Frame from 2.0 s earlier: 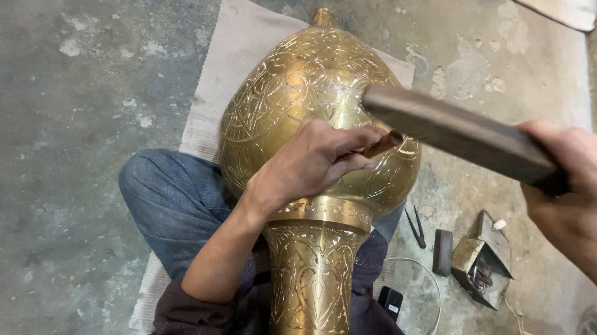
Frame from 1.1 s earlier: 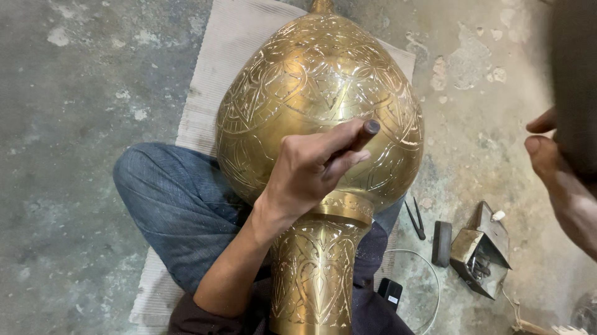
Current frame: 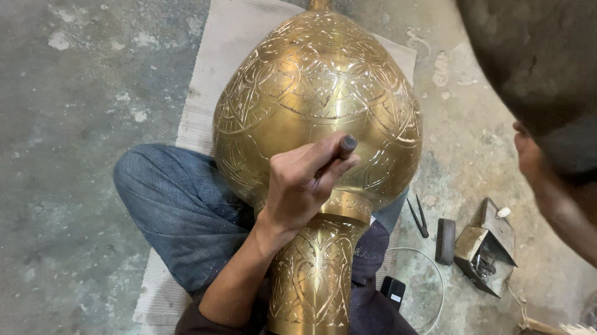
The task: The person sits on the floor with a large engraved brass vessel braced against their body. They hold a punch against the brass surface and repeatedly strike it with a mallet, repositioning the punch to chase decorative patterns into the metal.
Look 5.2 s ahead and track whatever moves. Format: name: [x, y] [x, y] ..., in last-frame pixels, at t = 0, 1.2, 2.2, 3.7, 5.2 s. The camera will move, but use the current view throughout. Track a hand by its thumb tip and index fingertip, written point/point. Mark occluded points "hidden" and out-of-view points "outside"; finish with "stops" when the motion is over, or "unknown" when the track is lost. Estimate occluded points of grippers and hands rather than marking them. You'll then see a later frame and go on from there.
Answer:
large engraved brass vessel: [317, 145] [317, 145] [317, 145] [295, 154] [313, 150]
orange-brown metal punch: [339, 155] [330, 165] [325, 170] [172, 112] [364, 128]
dark flat wooden mallet: [541, 79] [415, 142] [400, 142] [351, 249] [374, 224]
left hand: [356, 161]/[348, 139] [348, 165]/[346, 154] [339, 171]/[333, 160] [182, 84]/[190, 90] [363, 147]/[388, 122]
right hand: [511, 149]/[500, 118] [510, 152]/[488, 129] [490, 162]/[471, 130] [354, 219]/[366, 203] [350, 236]/[351, 218]

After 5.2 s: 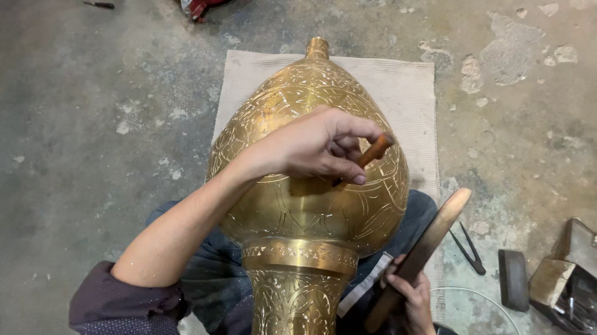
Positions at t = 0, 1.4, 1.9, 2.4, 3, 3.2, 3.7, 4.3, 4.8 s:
orange-brown metal punch: [365, 158] [384, 173] [390, 166] [390, 159] stops
dark flat wooden mallet: [420, 256] [508, 219] [488, 208] [546, 184] [567, 171] [595, 157] [522, 176] [527, 176] outside
left hand: [366, 178]/[392, 148] [378, 195]/[409, 177] [384, 185]/[407, 169] [390, 177]/[409, 159] [393, 176]/[407, 160] [392, 182]/[403, 168] [391, 174]/[404, 157] [392, 177]/[411, 153] [394, 180]/[406, 163]
right hand: [391, 270]/[393, 249] [462, 244]/[485, 228] [485, 242]/[507, 223] [504, 237]/[528, 222] [528, 237]/[549, 214] [533, 236]/[554, 215] [556, 232]/[566, 195] [554, 235]/[568, 199] [560, 232]/[590, 215]

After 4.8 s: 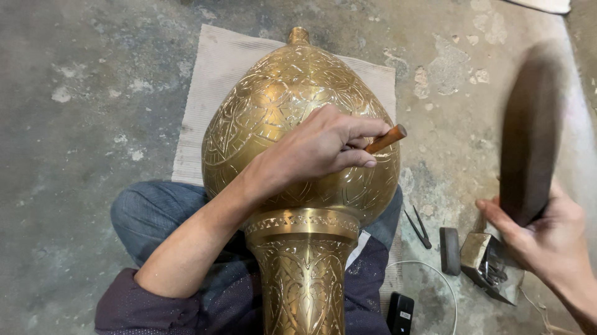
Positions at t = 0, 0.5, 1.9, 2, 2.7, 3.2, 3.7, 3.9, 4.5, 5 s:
orange-brown metal punch: [376, 145] [377, 146] [372, 154] [368, 152] [365, 157] [360, 161] [352, 166] [344, 172] [277, 125] [295, 135]
dark flat wooden mallet: [530, 140] [473, 162] [477, 170] [495, 149] [576, 157] [550, 166] [464, 180] [427, 189] [420, 168] [425, 134]
left hand: [375, 165]/[385, 150] [376, 166]/[392, 145] [372, 169]/[383, 152] [369, 170]/[379, 150] [365, 173]/[376, 152] [362, 178]/[369, 159] [351, 178]/[361, 162] [348, 181]/[361, 168] [290, 126]/[282, 126] [310, 133]/[296, 121]
right hand: [485, 209]/[504, 195] [494, 207]/[513, 182] [511, 200]/[521, 185] [509, 195]/[533, 182] [491, 202]/[520, 173] [490, 203]/[498, 195] [488, 217]/[506, 191] [483, 219]/[491, 191] [450, 205]/[465, 169] [484, 152]/[468, 118]

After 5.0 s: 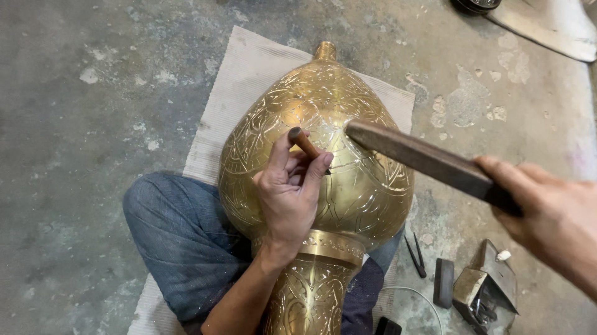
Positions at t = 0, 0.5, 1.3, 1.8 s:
orange-brown metal punch: [311, 151] [313, 154] [316, 151] [323, 154]
dark flat wooden mallet: [437, 166] [387, 66] [429, 70] [504, 53]
left hand: [326, 152]/[314, 138] [327, 154]/[320, 149] [331, 156]/[323, 148] [334, 160]/[330, 148]
right hand: [493, 193]/[482, 157] [489, 102]/[461, 74] [503, 114]/[469, 85] [480, 114]/[487, 57]

